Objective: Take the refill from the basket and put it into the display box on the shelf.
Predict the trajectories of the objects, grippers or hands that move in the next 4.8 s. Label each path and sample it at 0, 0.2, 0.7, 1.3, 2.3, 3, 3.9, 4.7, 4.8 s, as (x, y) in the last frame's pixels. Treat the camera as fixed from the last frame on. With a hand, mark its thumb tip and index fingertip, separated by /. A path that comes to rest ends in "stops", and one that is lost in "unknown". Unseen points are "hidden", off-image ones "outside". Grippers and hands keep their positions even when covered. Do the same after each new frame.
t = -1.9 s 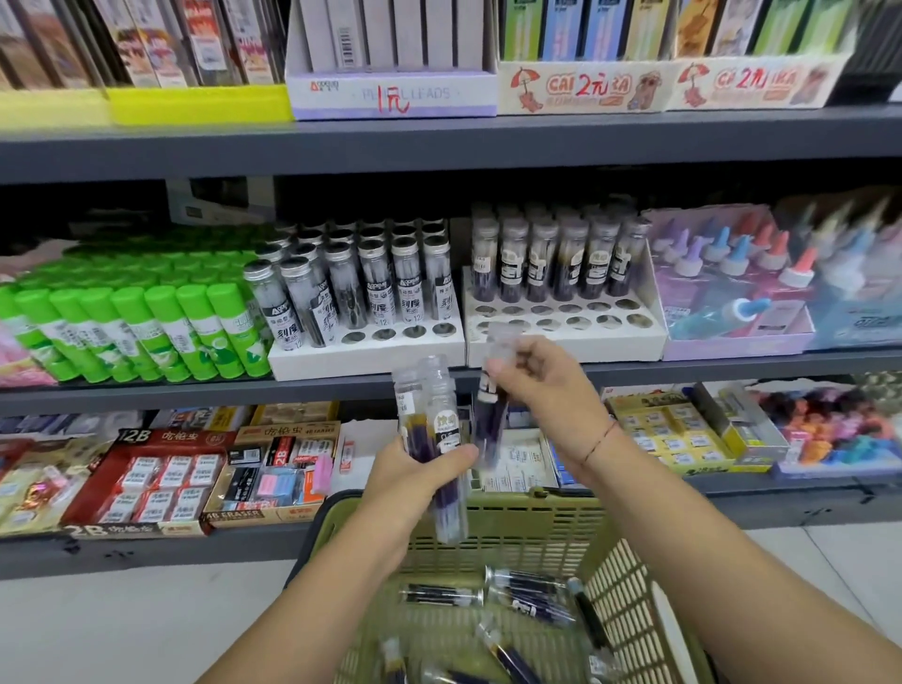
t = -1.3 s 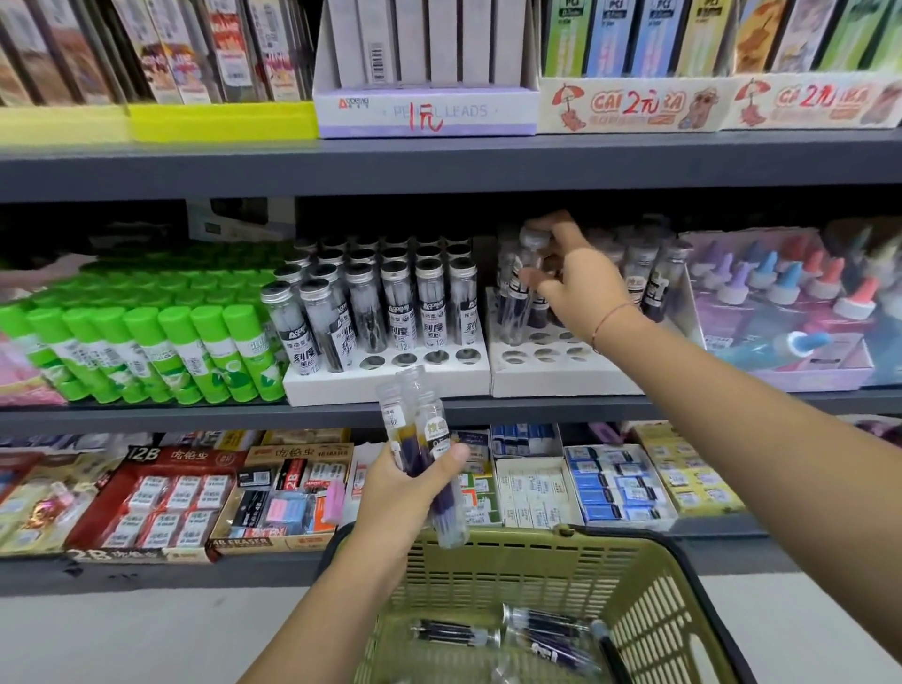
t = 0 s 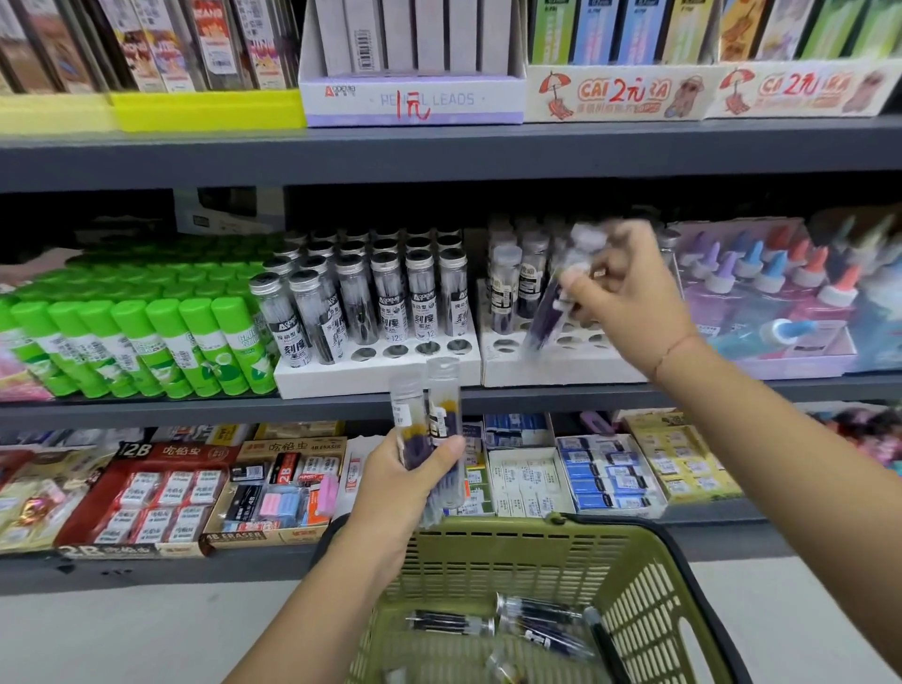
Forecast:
clear refill tube with frosted cap: (564, 289) (561, 267) (539, 288) stops
clear refill tube with frosted cap: (445, 430) (447, 433) (448, 436) (480, 423) (574, 277) (568, 287) stops
clear refill tube with frosted cap: (413, 444) (413, 444) (416, 447) (447, 432) (513, 389) (530, 368) (611, 274) (600, 288) (600, 288)
left hand: (462, 438)/(449, 435) (462, 442)/(451, 432) (462, 446)/(452, 435) (497, 440)/(483, 421) (535, 397)/(520, 344) (545, 385)/(518, 332) (598, 399)/(560, 335) (578, 419)/(550, 356) (518, 476)/(493, 417)
right hand: (564, 270)/(587, 241) (565, 249)/(586, 206) (539, 288)/(540, 245) (484, 411)/(480, 349) (570, 259)/(580, 217) (545, 338)/(535, 308) (603, 240)/(614, 211) (600, 292)/(608, 264) (554, 379)/(557, 348)

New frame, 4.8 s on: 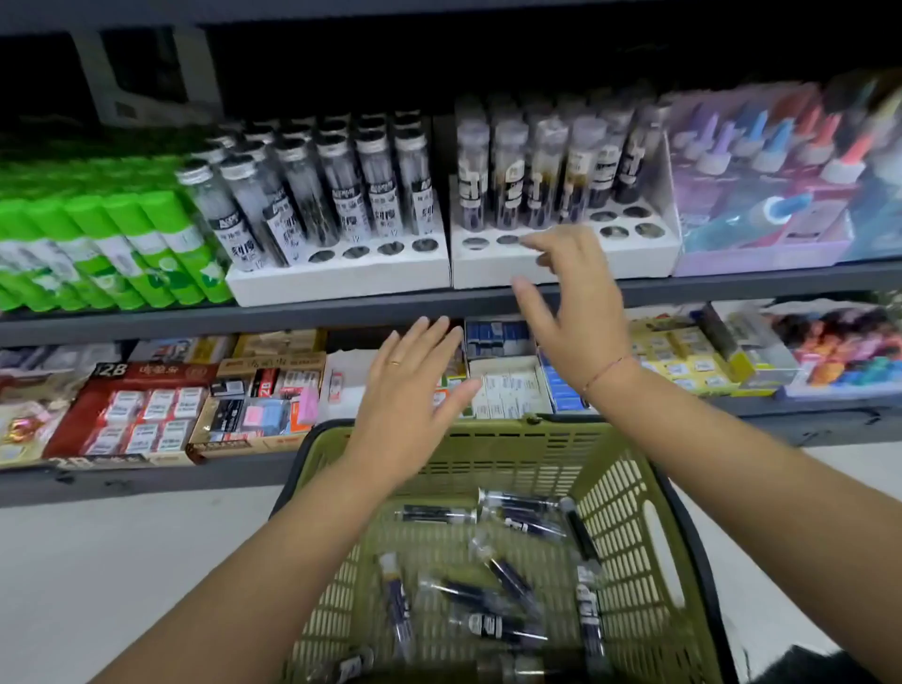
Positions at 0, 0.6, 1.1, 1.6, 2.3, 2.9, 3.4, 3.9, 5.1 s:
green shopping basket: (500, 564) (495, 580) (502, 583) (507, 589) (493, 512) stops
clear refill tube with silver cap: (519, 502) (519, 502) (486, 547) (481, 526) (340, 358) (329, 184) (292, 195) (296, 218) (300, 212)
clear refill tube with frosted cap: (527, 523) (512, 525) (482, 568) (479, 550) (309, 403) (259, 306) (260, 308) (262, 302) (580, 134)
clear refill tube with frosted cap: (505, 573) (505, 573) (493, 570) (481, 568) (283, 412) (226, 307) (234, 304) (235, 301) (423, 272)
left hand: (481, 375)/(460, 320) (306, 487)/(283, 475) (298, 487)/(288, 490) (301, 491)/(283, 483) (346, 371)/(352, 360) (292, 319)/(240, 289) (296, 324)/(251, 275) (291, 314)/(245, 297) (457, 281)/(425, 272)
right hand: (520, 275)/(525, 242) (500, 547)/(522, 494) (480, 598)/(504, 537) (471, 575)/(479, 545) (336, 414)/(311, 354) (304, 201)/(326, 146) (292, 210)/(267, 103) (288, 203)/(274, 153) (588, 100)/(618, 52)

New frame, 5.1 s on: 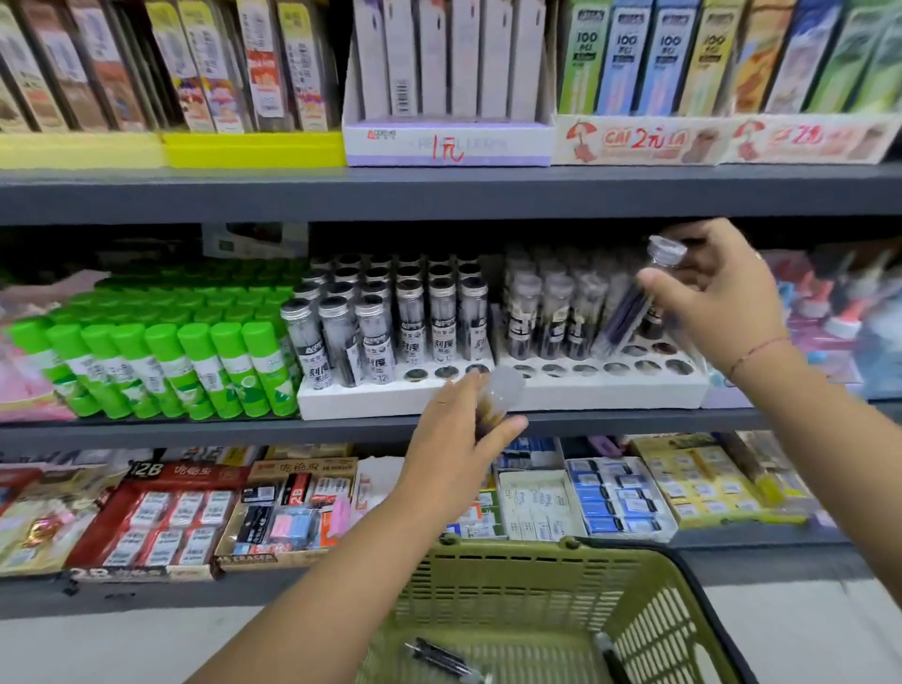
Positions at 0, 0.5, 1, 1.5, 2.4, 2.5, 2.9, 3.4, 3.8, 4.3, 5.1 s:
green shopping basket: (533, 642) (533, 642) (533, 642) (533, 642) (533, 642) (533, 642) (533, 642) (533, 642) outside outside outside
clear refill tube with frosted cap: (634, 299) (662, 302) (651, 305) (646, 317) stops
clear refill tube with frosted cap: (493, 402) (570, 402) (566, 399) (561, 396) (731, 290) (703, 302) (681, 305) (678, 312) stops
left hand: (525, 412)/(494, 401) (603, 414)/(575, 357) (601, 411)/(562, 361) (601, 408)/(562, 381) (674, 421)/(645, 361) (673, 423)/(644, 362) (673, 425)/(644, 363) (676, 424)/(644, 365) (379, 578)/(344, 545) (332, 616)/(300, 602) (332, 615)/(308, 607)
right hand: (637, 271)/(660, 240) (668, 279)/(683, 244) (648, 287)/(649, 255) (655, 302)/(651, 275) (768, 263)/(786, 243) (737, 277)/(750, 253) (705, 276)/(699, 244) (694, 296)/(711, 293) (514, 630)/(515, 589) outside outside

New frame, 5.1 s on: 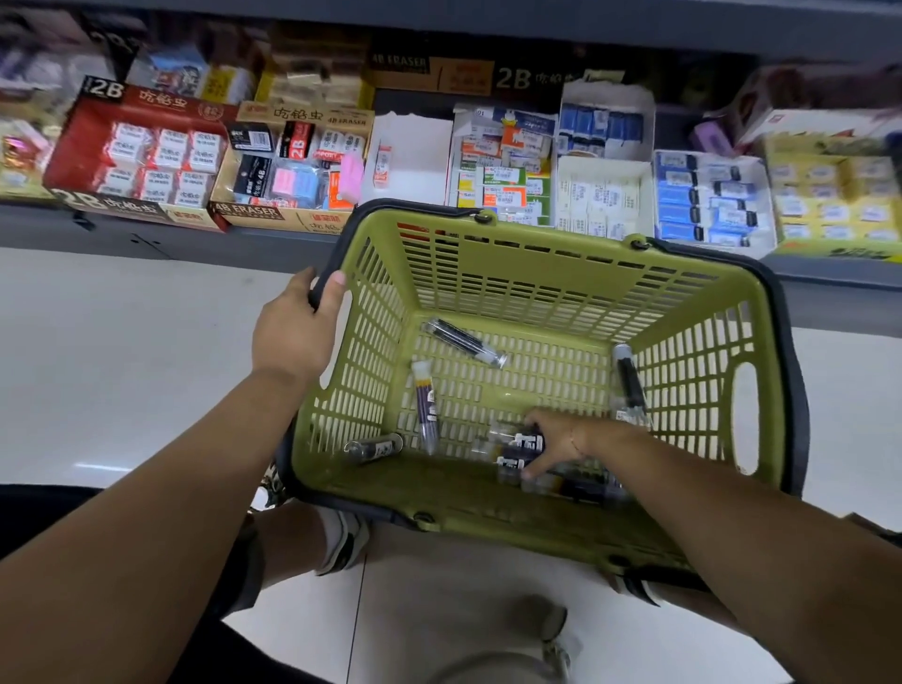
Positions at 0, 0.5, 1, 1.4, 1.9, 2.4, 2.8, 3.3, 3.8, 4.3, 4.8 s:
green shopping basket: (543, 402) (549, 424) (604, 302) stops
clear refill tube with frosted cap: (516, 460) (520, 465) (530, 305) (602, 136) outside outside outside outside stops
clear refill tube with frosted cap: (521, 440) (520, 451) (484, 300) (544, 83) outside outside outside outside outside outside outside
left hand: (336, 271)/(315, 265) (349, 269)/(336, 264) (334, 266)/(282, 256) (568, 74)/(579, 85) outside outside outside outside (739, 2)/outside outside (666, 52)/outside
right hand: (520, 476)/(525, 421) (526, 490)/(529, 444) (503, 353)/(504, 330) (539, 143)/(516, 121) unknown

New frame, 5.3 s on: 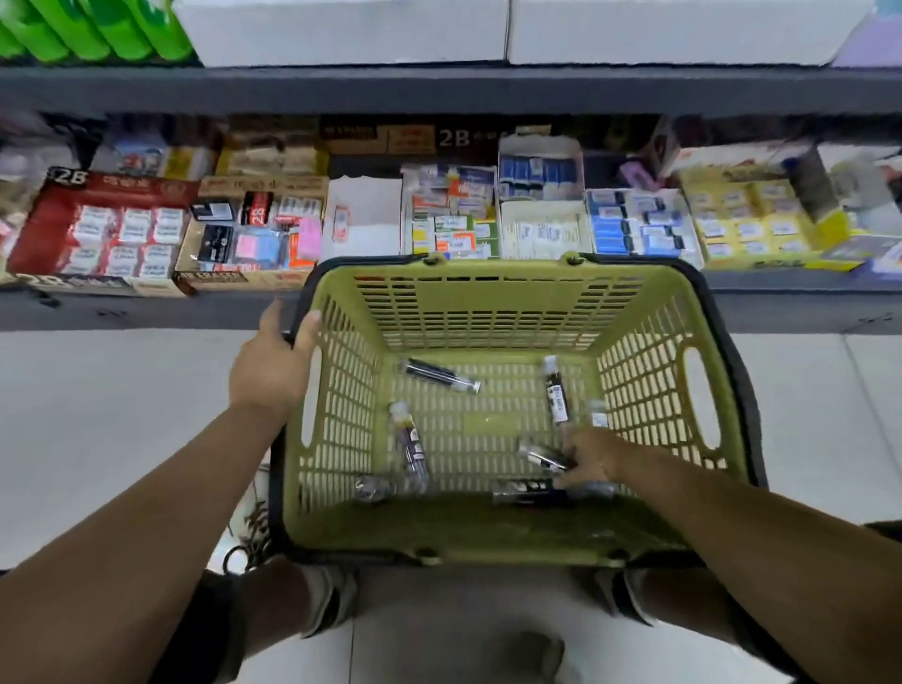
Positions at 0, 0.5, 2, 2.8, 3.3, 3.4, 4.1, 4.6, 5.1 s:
green shopping basket: (510, 419) (513, 418) (522, 432) (523, 362) stops
clear refill tube with frosted cap: (552, 460) hidden (528, 472) (628, 127) outside outside outside outside outside
clear refill tube with silver cap: (543, 492) (543, 492) (552, 516) (555, 198) outside outside (598, 34) (594, 13) outside
clear refill tube with frosted cap: (557, 396) (552, 382) (546, 494) (521, 200) outside outside (571, 34) (565, 17) (574, 1)
left hand: (314, 312)/(275, 297) (308, 311)/(282, 308) (317, 311)/(292, 309) (569, 213)/(565, 195) (611, 44)/outside (597, 48)/outside (571, 86)/(570, 3) (582, 68)/outside (617, 59)/outside
right hand: (553, 485)/(568, 471) (539, 390)/(557, 388) (536, 523)/(536, 490) (570, 114)/(545, 125) outside outside outside outside outside

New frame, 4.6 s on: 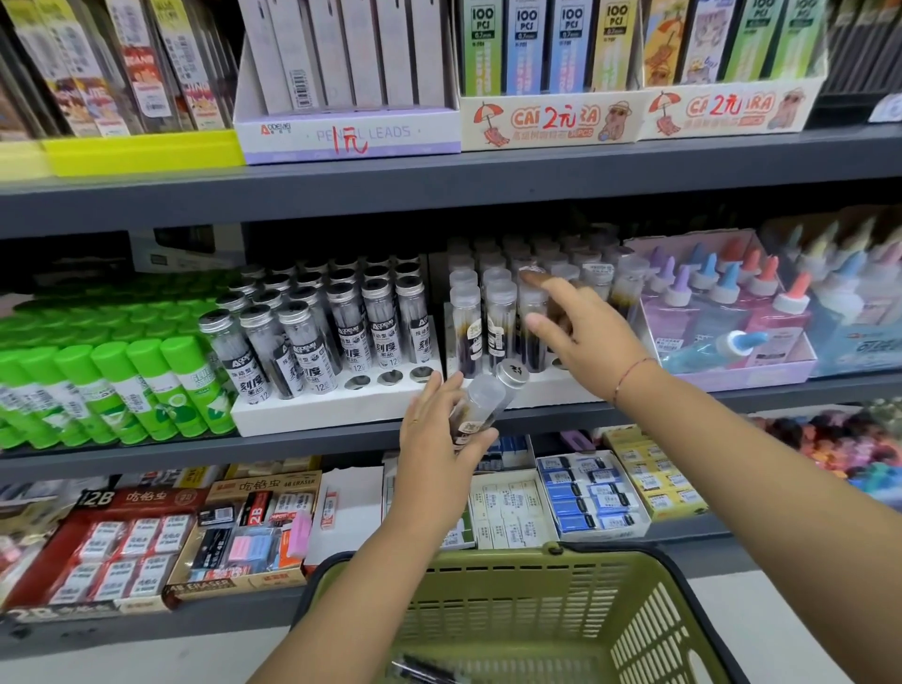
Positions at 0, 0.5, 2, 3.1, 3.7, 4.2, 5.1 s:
green shopping basket: (514, 646) (514, 646) (514, 646) (514, 646) (514, 646) (514, 646) outside
clear refill tube with silver cap: (496, 392) (503, 390) (345, 347) (345, 343) (345, 343) (345, 343) hidden
clear refill tube with frosted cap: (475, 409) (475, 412) (284, 426) (593, 307) (573, 313) (571, 321) hidden
left hand: (495, 426)/(477, 377) (511, 432)/(492, 389) (302, 425)/(293, 422) (547, 418)/(509, 384) (550, 419)/(508, 379) (532, 441)/(495, 386) (304, 621)/(293, 651)
right hand: (528, 313)/(526, 274) (504, 383)/(483, 343) (325, 325)/(323, 307) (588, 296)/(610, 253) (559, 296)/(562, 254) (580, 342)/(596, 288) outside

